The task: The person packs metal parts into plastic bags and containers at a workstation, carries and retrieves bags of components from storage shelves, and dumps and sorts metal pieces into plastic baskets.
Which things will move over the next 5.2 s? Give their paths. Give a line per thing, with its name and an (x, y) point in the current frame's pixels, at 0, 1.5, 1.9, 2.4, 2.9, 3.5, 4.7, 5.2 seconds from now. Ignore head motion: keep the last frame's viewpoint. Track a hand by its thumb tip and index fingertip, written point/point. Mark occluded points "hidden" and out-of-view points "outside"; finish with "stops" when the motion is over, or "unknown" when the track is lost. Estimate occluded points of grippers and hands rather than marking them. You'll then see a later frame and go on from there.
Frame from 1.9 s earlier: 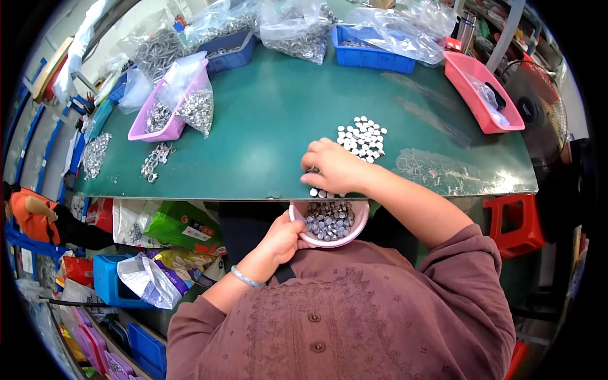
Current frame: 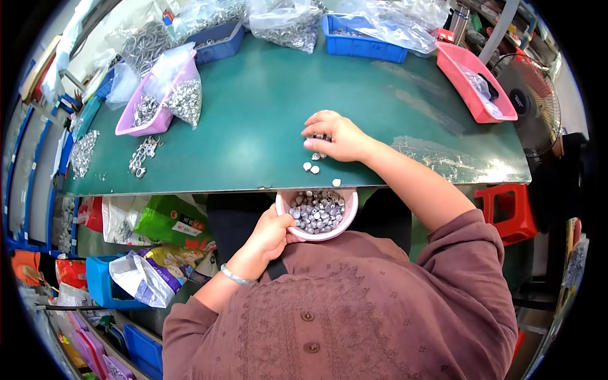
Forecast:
round pink plastic basket: (316, 212) (170, 290) (152, 279) (158, 248) (147, 221) (110, 274) outside outside
batch of small silver metal discs: (318, 199) (173, 293) (154, 283) (162, 252) (155, 225) (116, 278) outside outside
left hand: (293, 220)/(297, 199) (169, 323)/(167, 309) (151, 319)/(148, 298) (151, 281)/(147, 259) (148, 261)/(143, 238) (120, 313)/(113, 290) outside outside
right hand: (310, 145)/(309, 133) (366, 177)/(366, 164) (366, 178)/(364, 163) (373, 165)/(378, 162) (345, 191)/(326, 167) (356, 186)/(325, 158) (260, 236)/(274, 233) (262, 248)/(263, 245)

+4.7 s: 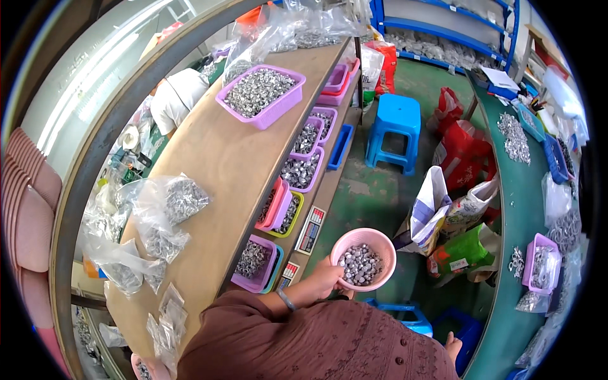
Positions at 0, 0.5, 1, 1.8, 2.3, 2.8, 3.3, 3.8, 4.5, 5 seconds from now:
round pink plastic basket: (363, 259) (356, 252) (357, 243) (358, 233) (360, 230) (376, 244) (371, 263) (370, 271) (372, 268) (374, 263)
batch of small silver metal discs: (360, 265) (352, 257) (354, 247) (354, 238) (357, 234) (371, 249) (367, 269) (367, 277) (368, 274) (371, 269)
left hand: (344, 273)/(350, 256) (339, 263)/(343, 249) (341, 254)/(344, 241) (339, 245)/(341, 234) (345, 242)/(347, 229) (356, 253)/(361, 247) (353, 276)/(356, 261) (352, 286)/(355, 269) (353, 284)/(357, 267) (355, 279)/(359, 264)
right hand: (450, 335)/(449, 344) (443, 336)/(445, 337) (430, 339)/(430, 337) (435, 319)/(437, 313) (428, 315)/(428, 313) unknown

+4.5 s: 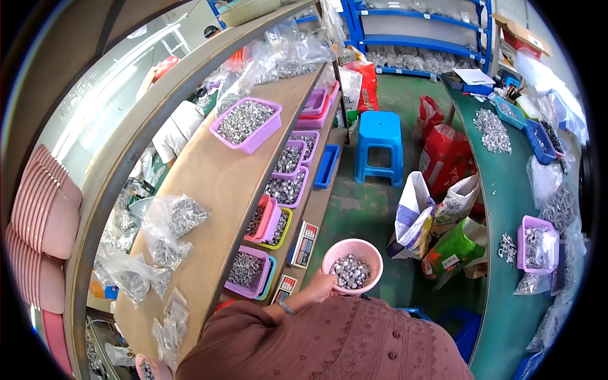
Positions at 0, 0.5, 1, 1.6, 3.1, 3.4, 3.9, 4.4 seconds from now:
round pink plastic basket: (352, 266) (353, 260) (359, 263) (414, 272) (490, 358) (477, 372) (468, 378) outside
batch of small silver metal discs: (350, 272) (352, 265) (357, 269) (410, 271) (486, 358) (476, 368) (469, 375) (466, 377)
blue plastic stool: (414, 313) hidden hidden (413, 338) (449, 350) stops
left hand: (336, 281)/(339, 267) (336, 276)/(340, 263) (341, 278)/(345, 264) (388, 287)/(403, 263) (525, 231)/(526, 228) (550, 229)/(553, 222) (553, 244)/(555, 241) (555, 247)/(554, 245)

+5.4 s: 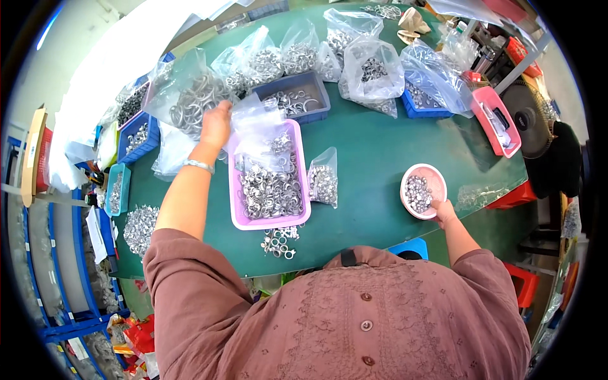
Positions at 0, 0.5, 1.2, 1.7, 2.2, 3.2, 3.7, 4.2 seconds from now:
round pink plastic basket: (424, 191) (426, 189) (426, 189) (426, 189) (426, 189) (432, 183) (420, 172) (410, 167)
batch of small silver metal discs: (418, 194) (420, 192) (420, 192) (420, 192) (420, 192) (427, 184) (417, 173) (409, 168)
empty clear zip bag: (255, 120) (313, 103) (401, 188) (402, 235) (393, 222) (371, 196) (374, 193) (370, 197)
left hand: (230, 112)/(230, 109) (247, 88)/(248, 89) (356, 158)/(354, 161) (406, 214)/(420, 208) (384, 225)/(388, 225) (379, 198)/(384, 199) (394, 194)/(398, 192) (390, 192)/(394, 188)
right hand: (431, 200)/(431, 198) (419, 178)/(421, 160) (428, 203)/(427, 212) (402, 221)/(413, 227) (400, 188)/(397, 200) (443, 196)/(441, 170) (435, 181)/(434, 153) (425, 170)/(423, 148)

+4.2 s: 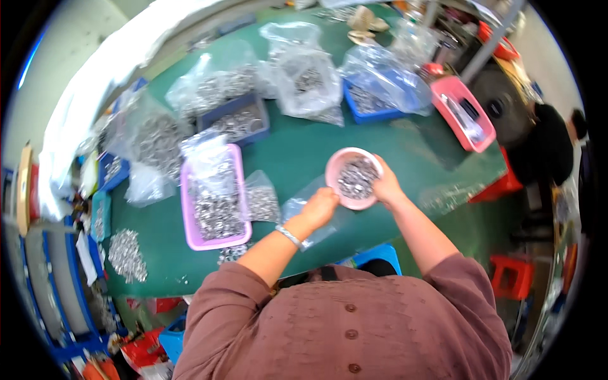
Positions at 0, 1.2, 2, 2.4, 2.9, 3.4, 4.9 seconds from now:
round pink plastic basket: (354, 178) (369, 180) stops
batch of small silver metal discs: (357, 178) hidden hidden hidden hidden hidden (370, 181)
empty clear zip bag: (313, 212) (232, 255) (301, 251) (261, 283) (208, 320) (235, 336) (261, 285)
left hand: (336, 205)/(340, 200) (266, 263)/(268, 259) (296, 257)/(296, 250) (244, 273)/(244, 268) (171, 322)/(176, 314) (213, 341)/(218, 336) (236, 261)/(241, 260)
right hand: (374, 178)/(370, 155) (273, 237)/(266, 244) (307, 233)/(305, 230) (267, 266)/(258, 264) (184, 281)/(183, 274) (120, 316)/(130, 308) (466, 161)/(446, 153)

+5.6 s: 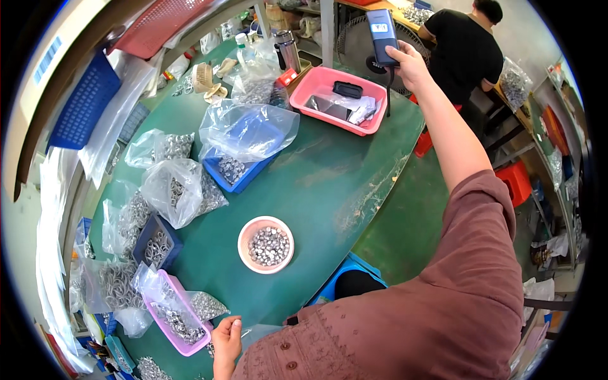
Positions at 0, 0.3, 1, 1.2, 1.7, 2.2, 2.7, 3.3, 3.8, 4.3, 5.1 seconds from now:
round pink plastic basket: (266, 244) (266, 244) (266, 244) (266, 244) (266, 244) (270, 242) (252, 234) (231, 246) (222, 261) (212, 274) (213, 287)
batch of small silver metal discs: (269, 246) (269, 246) (269, 246) (269, 246) (269, 246) (270, 246) (257, 234) (234, 243) (224, 259) (214, 273) (216, 288)
empty clear zip bag: (258, 335) (263, 333) (272, 333) (268, 329) (251, 319) (238, 296) (235, 290) (226, 284) (224, 293) (224, 298) (231, 301)
black handheld device with strap: (383, 37) (354, 51) (350, 95) (342, 95) (353, 98) (341, 111) stops
left hand: (240, 323)/(242, 322) (241, 321)/(243, 321) (250, 324)/(250, 322) (249, 322)/(250, 321) (229, 322)/(227, 323) (241, 313)/(238, 311) (252, 278)/(252, 276) (251, 271)/(250, 268) (245, 277)/(243, 275) (240, 288)/(238, 283) (235, 299)/(232, 294)
right hand: (394, 48)/(394, 44) (359, 58)/(363, 54) (359, 107)/(359, 91) (360, 108)/(358, 94) (356, 103)/(354, 84) (283, 242)/(287, 235) (280, 231)/(265, 202) (253, 233)/(234, 213) (240, 247)/(219, 229) (227, 259)/(205, 243) (228, 274)/(206, 258)

